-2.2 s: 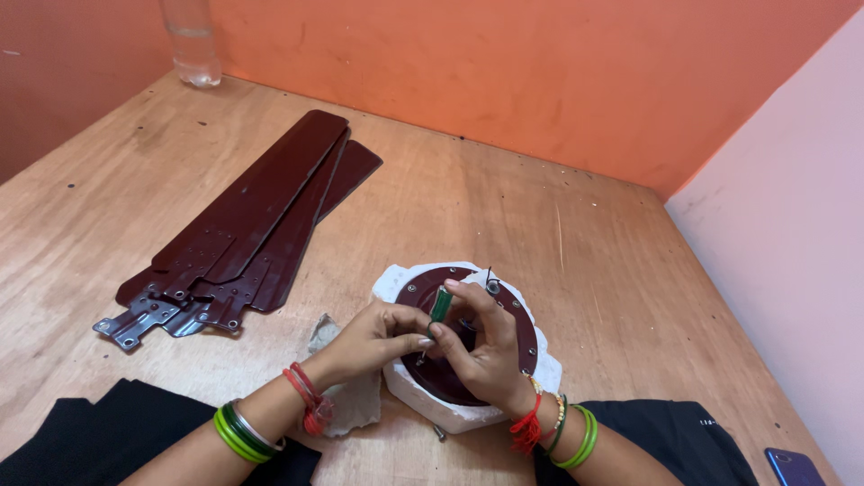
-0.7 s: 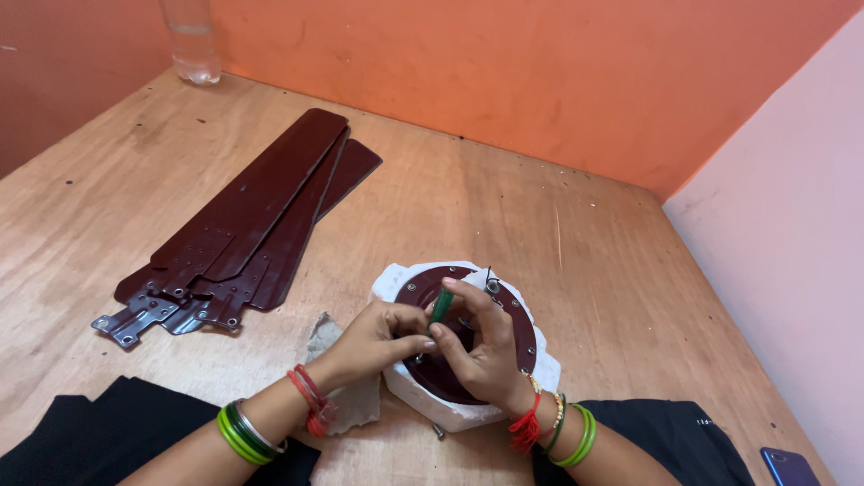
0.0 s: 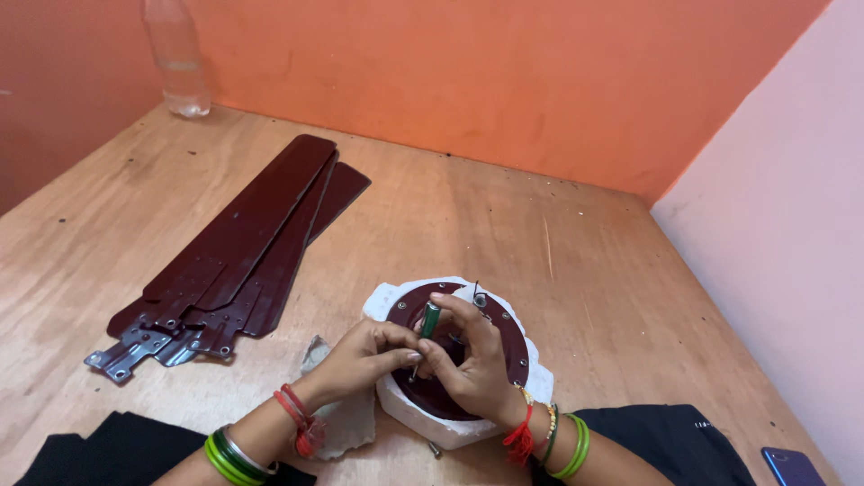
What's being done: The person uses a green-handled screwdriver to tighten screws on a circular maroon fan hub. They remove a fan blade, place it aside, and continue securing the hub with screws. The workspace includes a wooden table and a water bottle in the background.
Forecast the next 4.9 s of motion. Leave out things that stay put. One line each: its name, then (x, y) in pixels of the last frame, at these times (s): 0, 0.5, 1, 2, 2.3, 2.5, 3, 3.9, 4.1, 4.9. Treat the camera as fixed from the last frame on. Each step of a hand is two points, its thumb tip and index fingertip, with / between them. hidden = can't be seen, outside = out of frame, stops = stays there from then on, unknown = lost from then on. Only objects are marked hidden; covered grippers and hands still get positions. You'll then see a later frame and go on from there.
left hand: (415, 359)/(426, 361) (415, 357)/(419, 356) (418, 361)/(416, 354) (414, 358)/(418, 360) (420, 371)/(416, 359) (421, 363)/(415, 361) (418, 368)/(419, 362) (423, 374)/(414, 364) stops
right hand: (422, 345)/(432, 298) (438, 338)/(435, 295) (426, 340)/(427, 307) (433, 331)/(428, 303) (435, 331)/(431, 302) (430, 340)/(430, 302) (431, 341)/(426, 299) (421, 352)/(425, 305) (428, 345)/(424, 298) (423, 355)/(428, 327)

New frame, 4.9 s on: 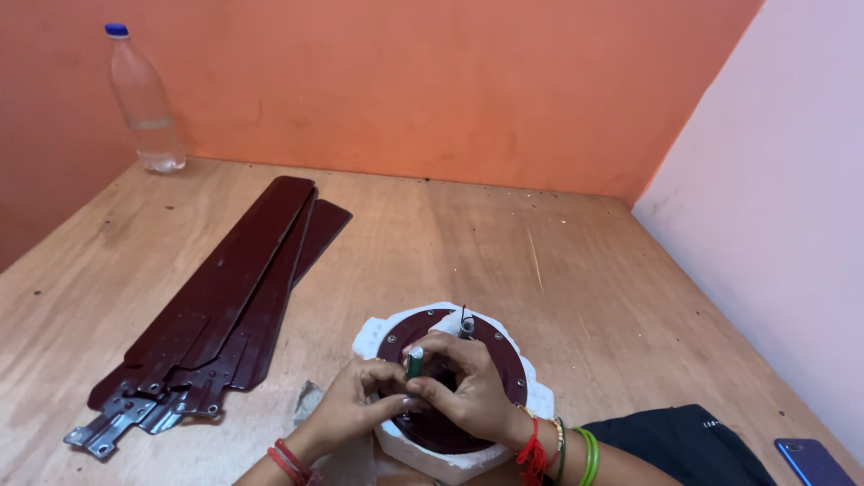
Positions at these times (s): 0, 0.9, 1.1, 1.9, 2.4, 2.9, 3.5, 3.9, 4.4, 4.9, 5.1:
left hand: (414, 406)/(414, 401) (409, 402)/(413, 401) (409, 400)/(415, 404) (414, 409)/(402, 394) (416, 405)/(400, 400) (415, 404)/(409, 397) (414, 398)/(414, 396) (417, 397)/(413, 398) (412, 394)/(415, 393) (414, 396)/(410, 392) (411, 390)/(419, 381)
right hand: (409, 386)/(412, 355) (409, 389)/(402, 355) (404, 392)/(412, 368) (408, 382)/(400, 347) (405, 383)/(400, 350) (411, 382)/(406, 338) (410, 392)/(405, 340) (413, 384)/(410, 336) (417, 374)/(411, 333) (421, 360)/(416, 328) (419, 364)/(417, 327)

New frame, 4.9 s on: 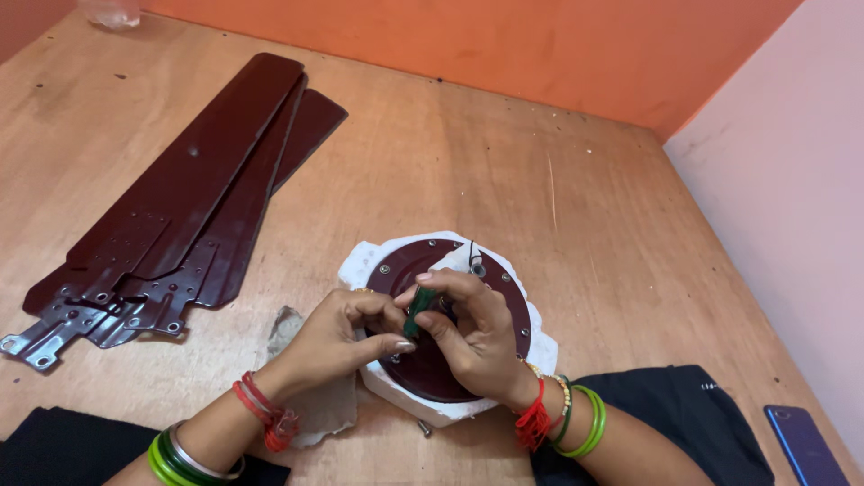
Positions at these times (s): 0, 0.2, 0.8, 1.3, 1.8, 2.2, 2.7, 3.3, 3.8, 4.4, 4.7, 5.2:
right hand: (419, 315)/(419, 279) (417, 320)/(420, 278) (410, 328)/(418, 280) (411, 326)/(413, 281) (408, 334)/(413, 286) (407, 335)/(413, 286) (415, 325)/(417, 282) (407, 327)/(413, 286) (395, 338)/(409, 287) (399, 330)/(414, 285) stops

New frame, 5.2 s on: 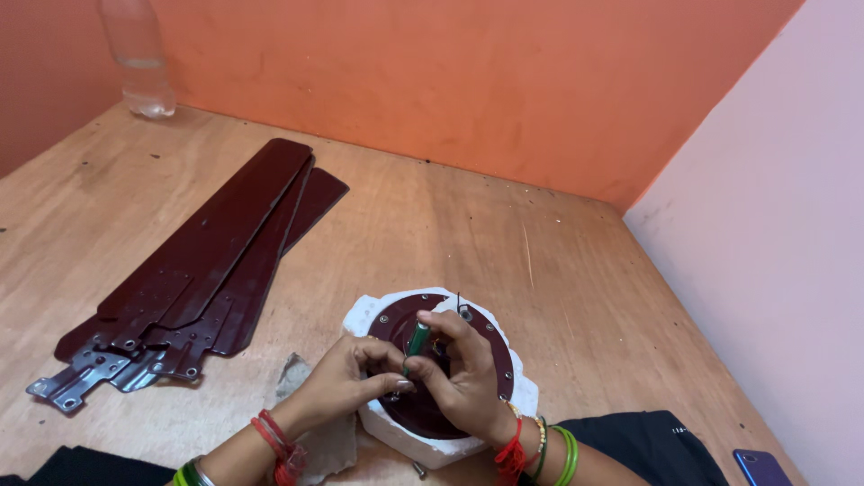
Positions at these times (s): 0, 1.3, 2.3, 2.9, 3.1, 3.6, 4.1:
green-handled screwdriver: (416, 346) (423, 342) (421, 340) (421, 341) (422, 340) (422, 336) (420, 329)
right hand: (409, 360)/(419, 314) (408, 360)/(424, 310) (419, 354)/(431, 307) (419, 351)/(431, 308) (417, 349)/(432, 305) (415, 349)/(433, 304) (414, 342)/(429, 298)

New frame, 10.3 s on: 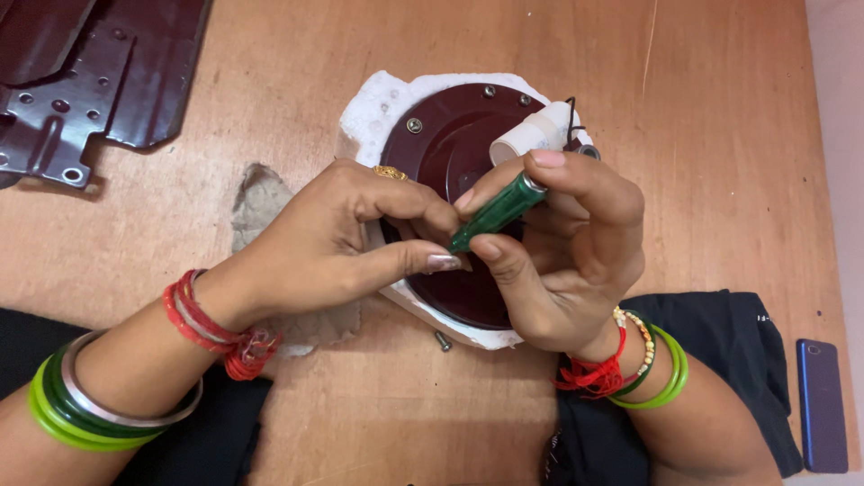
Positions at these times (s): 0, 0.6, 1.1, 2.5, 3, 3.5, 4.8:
green-handled screwdriver: (494, 216) (489, 225) (494, 224) (498, 221) (496, 215) (493, 222) (489, 236)
left hand: (445, 265)/(463, 249) (441, 267)/(446, 253) (443, 268)/(450, 249) (447, 262)/(466, 250) (445, 259)/(462, 248) (446, 259)/(453, 250) (442, 286)/(444, 266)
right hand: (482, 239)/(545, 159) (477, 243)/(538, 169) (468, 248)/(547, 172) (479, 239)/(553, 163) (481, 239)/(553, 160) (484, 250)/(542, 172) (474, 263)/(524, 179)

